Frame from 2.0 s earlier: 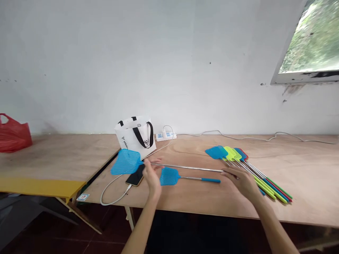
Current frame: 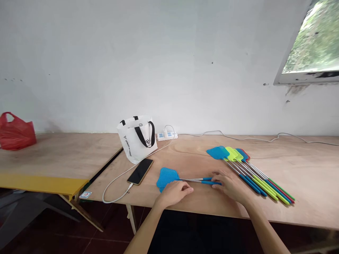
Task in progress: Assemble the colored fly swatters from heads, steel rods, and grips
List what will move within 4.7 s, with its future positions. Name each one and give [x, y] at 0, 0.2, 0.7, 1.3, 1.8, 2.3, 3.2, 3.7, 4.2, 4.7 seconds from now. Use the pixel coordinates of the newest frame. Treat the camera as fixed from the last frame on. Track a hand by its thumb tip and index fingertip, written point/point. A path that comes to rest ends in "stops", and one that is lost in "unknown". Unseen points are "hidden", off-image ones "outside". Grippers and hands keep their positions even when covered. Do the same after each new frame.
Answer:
blue fly swatter: [183, 179] [183, 178] [183, 170] stops
blue fly swatter: [183, 181] [183, 181] [183, 181] [183, 181] [183, 181] [183, 181] [183, 181] [183, 181] [183, 181] [181, 172]
left hand: [193, 189]/[191, 194] [192, 191]/[191, 188] [190, 180]/[191, 182] [192, 182]/[193, 183] stops
right hand: [214, 184]/[211, 184] [212, 180]/[209, 179] [212, 177]/[208, 175] [213, 176]/[210, 175] [214, 176]/[209, 172] [201, 182]/[199, 183] [203, 183]/[198, 181] [203, 182]/[198, 182] [203, 180]/[202, 170] [204, 181]/[202, 179]

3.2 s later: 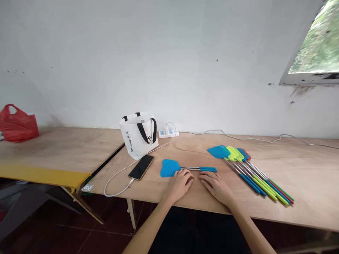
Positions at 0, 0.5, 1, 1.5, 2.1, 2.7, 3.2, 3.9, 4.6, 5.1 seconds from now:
blue fly swatter: [184, 167] [184, 167] [184, 167] [184, 167] [205, 162] [220, 160] [220, 159] [219, 161] stops
blue fly swatter: [184, 170] [184, 170] [184, 170] [183, 169] [204, 163] [222, 160] stops
right hand: [203, 181]/[198, 178] [203, 180]/[198, 179] [203, 178]/[202, 168] [204, 178]/[202, 176] [219, 177]/[217, 175] [233, 176]/[232, 175] [236, 174]/[237, 175] [230, 172]/[230, 171] [234, 173]/[232, 168] [200, 181]/[194, 175]

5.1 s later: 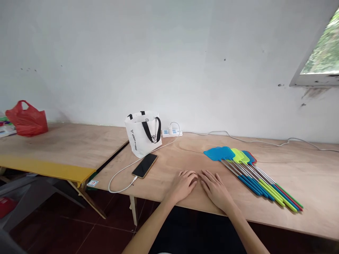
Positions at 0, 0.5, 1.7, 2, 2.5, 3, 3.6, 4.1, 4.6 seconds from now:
stack of blue swatter heads: [220, 153] [220, 153] [223, 155] [216, 152] [189, 166] [192, 178] [189, 199] [186, 209] [96, 187]
bunch of steel rods with blue grips: [248, 181] [248, 181] [251, 184] [246, 183] [219, 174] [226, 180] [234, 207] [240, 203] [304, 183]
left hand: [196, 182]/[199, 181] [196, 181]/[198, 176] [195, 181]/[197, 176] [195, 177]/[197, 172] [171, 161]/[195, 163] [185, 175]/[198, 165] [171, 191]/[193, 180] [172, 190]/[195, 182] [93, 175]/[121, 155]
right hand: [203, 182]/[197, 175] [204, 181]/[200, 174] [240, 177]/[241, 175] [239, 180]/[231, 174] [218, 184]/[206, 181] [204, 187]/[200, 186] [203, 213]/[194, 202] [214, 206]/[208, 212] [282, 173]/[277, 173]

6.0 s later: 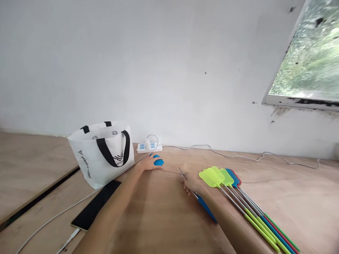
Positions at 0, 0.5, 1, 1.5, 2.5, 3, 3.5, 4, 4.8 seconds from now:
stack of blue swatter heads: [158, 161] [154, 168] [151, 175] stops
bunch of steel rods with blue grips: [197, 197] [195, 199] [210, 206] stops
stack of lime swatter heads: [216, 177] [216, 177] [216, 177] [216, 177] [223, 175] [193, 167] [165, 216] outside outside
bunch of steel rods with lime grips: [250, 214] [250, 214] [250, 214] [249, 215] [256, 212] [235, 195] [214, 213] outside outside
left hand: [163, 168]/[162, 159] [165, 180]/[165, 168] [177, 204]/[178, 189] [208, 214]/[205, 195] [206, 209]/[206, 199] [172, 173]/[190, 177] [148, 205]/[178, 190] outside/[142, 250] outside/[131, 252]
right hand: [179, 176]/[179, 182] [181, 173]/[183, 170] [212, 179]/[212, 175] [229, 196]/[231, 193] [238, 192]/[235, 192] [220, 187]/[215, 189] [198, 209]/[184, 206] [191, 251]/[172, 249] [196, 241]/outside

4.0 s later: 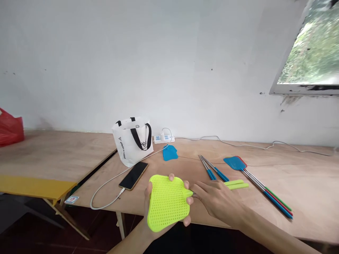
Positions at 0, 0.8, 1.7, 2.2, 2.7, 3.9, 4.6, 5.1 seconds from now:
stack of lime swatter heads: [168, 202] [162, 195] [170, 182] [170, 171] [170, 167] [175, 159] stops
bunch of steel rods with lime grips: [222, 188] [220, 173] [212, 155] [285, 160] [292, 176] [247, 179] [221, 171] [221, 173]
left hand: [150, 181]/[173, 179] [144, 171]/[172, 168] [158, 169]/[175, 156] unknown
right hand: [201, 192]/[189, 192] [204, 180]/[201, 189] [197, 163]/[194, 169] [276, 153]/[274, 157] [279, 174]/[274, 169] [226, 159]/[228, 163] [212, 158]/[211, 156] [223, 174]/[220, 175]

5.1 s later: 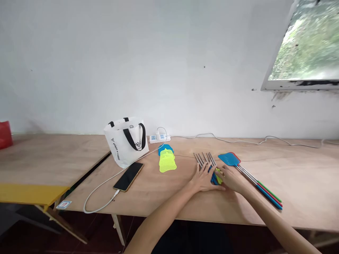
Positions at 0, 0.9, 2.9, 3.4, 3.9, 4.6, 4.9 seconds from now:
stack of blue, red and green swatter heads: [229, 159] [221, 153] hidden [169, 165] [171, 170] [168, 175] [167, 174]
bunch of steel rods with blue, red and green grips: [258, 185] [255, 175] [228, 201] [290, 192] [286, 195] [273, 189] [273, 190]
left hand: [225, 188]/[218, 165] [198, 152]/[197, 149] [134, 222]/[168, 195] [171, 178]/[177, 162] [177, 183]/[177, 165] [174, 185]/[171, 165] [180, 187]/[179, 168]
right hand: [217, 171]/[215, 172] [239, 168]/[232, 165] [221, 195]/[214, 201] [262, 172]/[260, 177] [256, 177]/[255, 179] [249, 176]/[246, 174] [258, 186]/[252, 177]

